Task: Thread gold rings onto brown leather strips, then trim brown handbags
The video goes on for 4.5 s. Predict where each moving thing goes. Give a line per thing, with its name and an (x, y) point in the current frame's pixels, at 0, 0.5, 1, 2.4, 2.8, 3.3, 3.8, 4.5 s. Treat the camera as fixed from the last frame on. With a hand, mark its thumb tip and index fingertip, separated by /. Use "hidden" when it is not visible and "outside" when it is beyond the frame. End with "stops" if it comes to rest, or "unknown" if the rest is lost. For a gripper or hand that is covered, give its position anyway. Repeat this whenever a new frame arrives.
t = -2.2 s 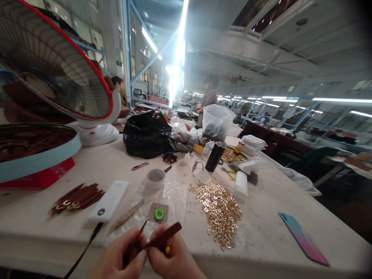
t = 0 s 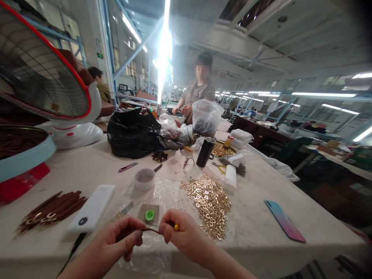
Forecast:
brown leather strip: (138, 229) (148, 215) (142, 219) (140, 241) (130, 244) (128, 244) (127, 251) (135, 234)
yellow-handled awl: (175, 228) (183, 225) (217, 231) (172, 264) (169, 257) (165, 259) (163, 262) (169, 260)
gold ring: hidden hidden hidden (157, 265) (154, 247) (153, 244) (151, 244) (151, 249)
left hand: (147, 234)/(146, 235) (154, 221)/(153, 222) (156, 229)/(152, 225) (149, 264)/(153, 262) (152, 245)/(145, 253) (152, 241)/(151, 250) (150, 243)/(151, 251) (148, 244)/(143, 258)
right hand: (159, 228)/(163, 234) (168, 223)/(170, 229) (213, 227)/(211, 228) (159, 266)/(162, 271) (157, 249)/(154, 263) (155, 246)/(155, 258) (155, 248)/(154, 260) (150, 259)/(150, 255)

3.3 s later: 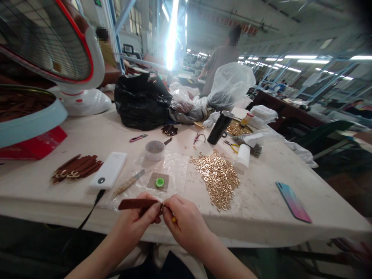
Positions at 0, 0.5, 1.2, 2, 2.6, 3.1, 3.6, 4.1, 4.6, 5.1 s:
brown leather strip: (139, 204) (138, 209) (145, 196) (173, 199) (176, 193) (157, 184) (148, 183) (147, 183) (147, 182) (159, 182)
yellow-handled awl: (174, 219) (171, 221) (178, 221) (182, 210) (179, 207) (187, 188) (174, 176) (175, 176) (180, 175) (179, 186)
gold ring: (162, 206) (161, 206) (161, 210) (163, 207) (165, 204) (147, 196) hidden hidden hidden (152, 195)
left hand: (161, 204)/(161, 211) (160, 205)/(160, 212) (158, 206)/(153, 215) (168, 214)/(167, 218) (167, 207)/(166, 214) (151, 196)/(148, 201) (141, 196)/(138, 201) (142, 195)/(138, 200) (143, 194)/(140, 199) (153, 198)/(150, 204)
right hand: (165, 208)/(165, 217) (164, 210)/(164, 219) (160, 218)/(159, 214) (168, 208)/(170, 208) (168, 199)/(167, 205) (195, 170)/(188, 177) (171, 169)/(171, 175) (171, 169)/(170, 175) (178, 167)/(177, 173) (185, 171)/(183, 181)

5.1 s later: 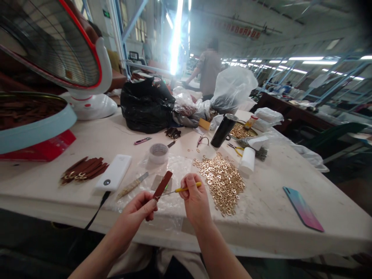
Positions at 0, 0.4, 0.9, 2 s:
brown leather strip: (163, 185) (167, 192) (172, 198) (170, 203)
yellow-handled awl: (183, 189) (191, 201) (176, 208) (172, 214)
left hand: (157, 200)/(154, 207) (158, 205)/(155, 211) (161, 210)/(158, 213) (153, 214)/(150, 219)
right hand: (189, 174)/(186, 184) (189, 188)/(183, 192) (162, 210)/(164, 213) (156, 216)/(158, 214)

